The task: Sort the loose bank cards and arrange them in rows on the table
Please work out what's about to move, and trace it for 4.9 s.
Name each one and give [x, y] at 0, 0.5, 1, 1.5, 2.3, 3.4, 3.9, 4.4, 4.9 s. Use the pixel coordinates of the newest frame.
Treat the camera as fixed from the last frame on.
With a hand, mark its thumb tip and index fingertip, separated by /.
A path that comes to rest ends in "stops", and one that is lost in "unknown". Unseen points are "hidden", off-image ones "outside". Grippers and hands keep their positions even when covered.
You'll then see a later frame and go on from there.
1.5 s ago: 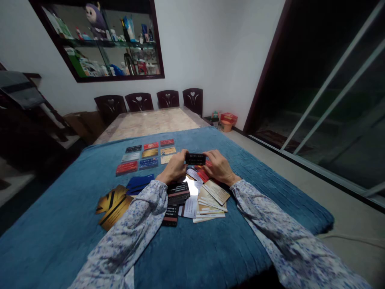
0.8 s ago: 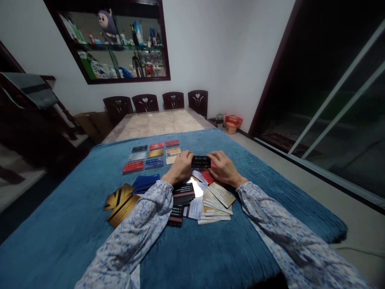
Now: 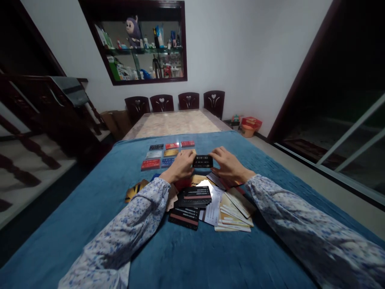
black card with white lettering: [203, 161] [182, 157] [167, 152] [158, 147] stops
left hand: [191, 167]/[197, 160] [173, 164]/[180, 155] [160, 160]/[164, 152] [151, 154]/[156, 149] [150, 152]/[155, 149] unknown
right hand: [212, 167]/[207, 158] [193, 162]/[187, 154] [178, 157]/[174, 151] [168, 152]/[167, 148] [165, 150]/[164, 147] [164, 151]/[163, 149] [163, 151]/[161, 146] [168, 145]/[167, 146] [179, 146]/[177, 148]

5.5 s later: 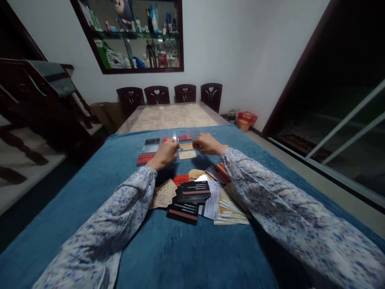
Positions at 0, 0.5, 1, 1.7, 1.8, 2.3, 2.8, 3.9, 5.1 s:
red card with gold stripe: [221, 170] [221, 170] [221, 170] [228, 169] [227, 169] [225, 169] [225, 167] [222, 159] [222, 158]
left hand: [176, 149]/[179, 151] [192, 158]/[196, 160] [211, 166]/[215, 165] [216, 169]/[225, 168] [216, 169]/[223, 169] [214, 170]/[219, 169] [216, 169]/[217, 171] [207, 161]/[216, 160] [209, 157]/[215, 152]
right hand: [197, 147]/[194, 150] [213, 157]/[212, 159] [230, 164]/[228, 164] [231, 167]/[227, 167] [230, 167]/[226, 166] [225, 175]/[224, 169] [227, 172]/[227, 172] [232, 160]/[226, 154] [229, 162]/[227, 155]

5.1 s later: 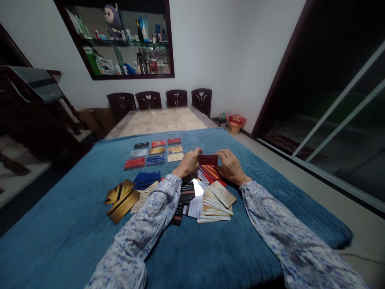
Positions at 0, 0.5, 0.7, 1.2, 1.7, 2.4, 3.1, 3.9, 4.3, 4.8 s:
red card with gold stripe: [208, 160] [209, 158] [209, 159] [204, 155] [191, 148] [177, 138] stops
left hand: [196, 159]/[202, 154] [197, 162]/[202, 155] [197, 163]/[202, 156] [192, 158]/[196, 153] [183, 157]/[185, 151] [169, 146]/[171, 143] [168, 146]/[170, 144] [168, 147]/[171, 145] [168, 147]/[172, 144] [169, 147]/[173, 141]
right hand: [215, 163]/[213, 157] [214, 163]/[213, 155] [213, 163]/[213, 154] [210, 161]/[207, 152] [198, 155]/[195, 148] [184, 144]/[182, 141] [180, 144]/[179, 141] [181, 145]/[176, 142] [181, 144]/[176, 142] [181, 145]/[176, 137]

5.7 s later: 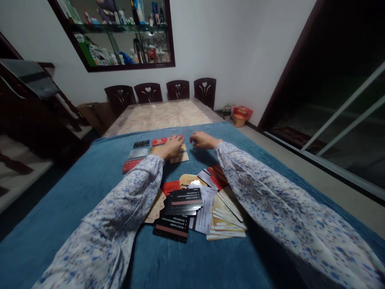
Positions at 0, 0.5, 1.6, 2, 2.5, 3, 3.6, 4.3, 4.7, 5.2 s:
black and gold card with cream back: [233, 204] [233, 204] [233, 204] [233, 204] [236, 204] [238, 207] [234, 204] [231, 194] [234, 192] [229, 189]
left hand: [178, 151]/[185, 143] [186, 158]/[192, 154] [197, 175]/[209, 171] [207, 184]/[215, 180] [218, 200]/[227, 195] [221, 202]/[230, 196] [215, 200]/[226, 194] [209, 184]/[223, 183] [211, 182]/[221, 179] [210, 181]/[219, 179]
right hand: [195, 145]/[190, 144] [203, 152]/[197, 152] [219, 171]/[216, 173] [226, 177]/[224, 180] [233, 189]/[230, 188] [232, 212]/[233, 198] [235, 209]/[233, 201] [244, 193]/[235, 187] [245, 192]/[235, 183] [237, 191]/[233, 180]

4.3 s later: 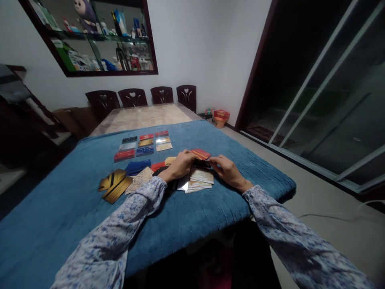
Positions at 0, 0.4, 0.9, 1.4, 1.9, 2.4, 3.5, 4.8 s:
black and gold card with cream back: [202, 164] [203, 162] [200, 161] [198, 157] [196, 155] [190, 151] stops
left hand: [189, 163]/[199, 162] [189, 161]/[197, 159] [189, 160]/[195, 159] [187, 158]/[193, 156] [185, 157]/[191, 152] [180, 155]/[185, 150] [178, 158]/[184, 151] [181, 159]/[184, 150]
right hand: [212, 164]/[206, 162] [212, 163]/[206, 159] [209, 165]/[205, 158] [207, 161]/[203, 154] [205, 157]/[200, 151] [200, 153]/[195, 147] [196, 156]/[192, 146] [194, 158]/[190, 147]

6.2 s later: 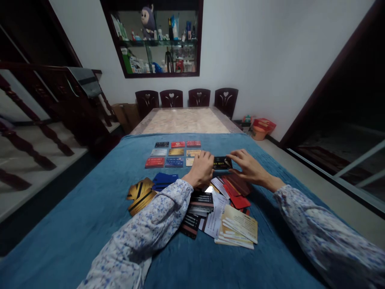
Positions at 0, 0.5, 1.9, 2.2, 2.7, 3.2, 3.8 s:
black and gold card with cream back: [222, 163] [219, 156] [211, 152] stops
left hand: [212, 170]/[213, 162] [210, 162]/[211, 156] [204, 156]/[206, 151] [204, 156]/[206, 152] [204, 156]/[206, 153] [203, 155]/[205, 153] [204, 159]/[207, 154]
right hand: [230, 168]/[222, 157] [226, 161]/[220, 152] [217, 156]/[213, 151] stops

